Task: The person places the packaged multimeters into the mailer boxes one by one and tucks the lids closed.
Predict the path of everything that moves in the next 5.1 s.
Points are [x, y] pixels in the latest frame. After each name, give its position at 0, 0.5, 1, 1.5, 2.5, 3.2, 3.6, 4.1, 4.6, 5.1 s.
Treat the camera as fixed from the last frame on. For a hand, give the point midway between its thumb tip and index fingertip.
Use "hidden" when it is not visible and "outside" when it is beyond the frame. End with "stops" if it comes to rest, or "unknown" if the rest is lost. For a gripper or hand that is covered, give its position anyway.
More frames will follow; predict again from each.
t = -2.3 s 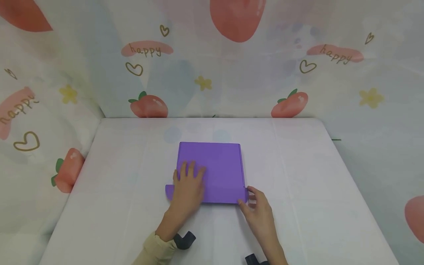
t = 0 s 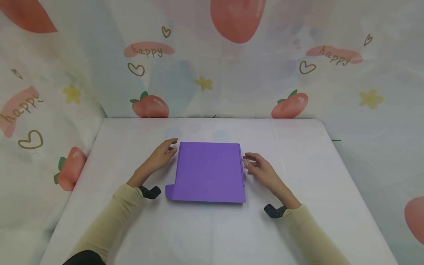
left hand: [186, 144] [191, 146] [190, 148] [190, 149] [191, 146] [191, 147] [190, 146] [195, 145] [220, 157] [224, 163]
right hand: [252, 159] [247, 149] [247, 150] [247, 151] [247, 150] [247, 151] [246, 150] [249, 150] [262, 164] [258, 184]

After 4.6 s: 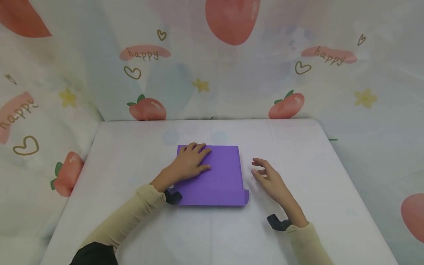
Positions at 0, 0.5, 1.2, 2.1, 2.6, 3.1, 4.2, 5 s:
left hand: [218, 158] [222, 165] [222, 165] [222, 165] [222, 165] [222, 165] [177, 175] [182, 185]
right hand: [260, 164] [257, 185] [250, 193] [248, 196] [248, 194] [248, 185] [244, 185] [244, 184]

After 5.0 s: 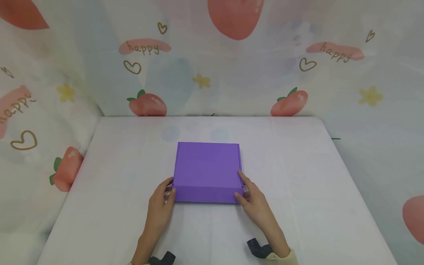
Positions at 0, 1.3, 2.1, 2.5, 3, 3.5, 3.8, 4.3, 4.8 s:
left hand: [181, 183] [183, 187] [182, 189] [183, 188] [183, 182] [187, 179] [184, 174] stops

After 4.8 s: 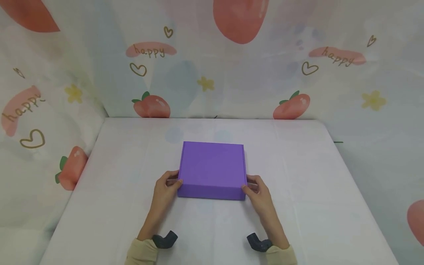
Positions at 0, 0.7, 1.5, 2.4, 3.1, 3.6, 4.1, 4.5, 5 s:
left hand: [189, 176] [190, 169] [191, 163] [193, 165] [195, 172] [195, 173] [203, 177] [211, 181] [211, 182]
right hand: [251, 181] [251, 174] [252, 169] [251, 170] [250, 180] [250, 180] [243, 183] stops

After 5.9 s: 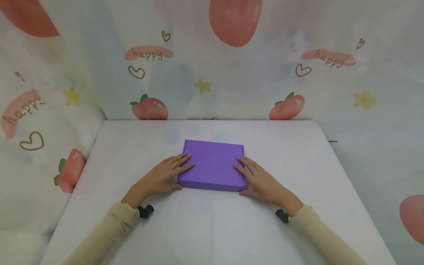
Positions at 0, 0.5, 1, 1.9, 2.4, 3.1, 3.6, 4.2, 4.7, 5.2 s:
left hand: [196, 176] [194, 175] [194, 175] [190, 170] [190, 171] [190, 170] [191, 152] [194, 143] [193, 148] [193, 157]
right hand: [244, 179] [246, 176] [245, 177] [251, 172] [250, 174] [251, 174] [249, 164] [250, 165] [250, 167] [248, 169]

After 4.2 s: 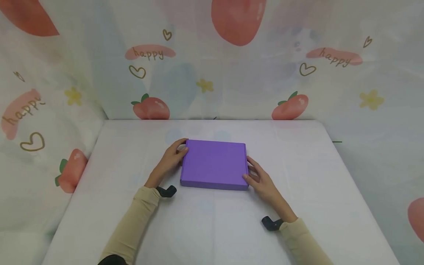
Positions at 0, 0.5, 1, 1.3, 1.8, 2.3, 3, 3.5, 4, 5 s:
left hand: [196, 143] [194, 149] [195, 158] [194, 158] [203, 166] [212, 173] [208, 173] [208, 176] [197, 175] unknown
right hand: [252, 166] [252, 168] [250, 170] [250, 170] [246, 175] [239, 178] [237, 182] [240, 182] [249, 179] unknown

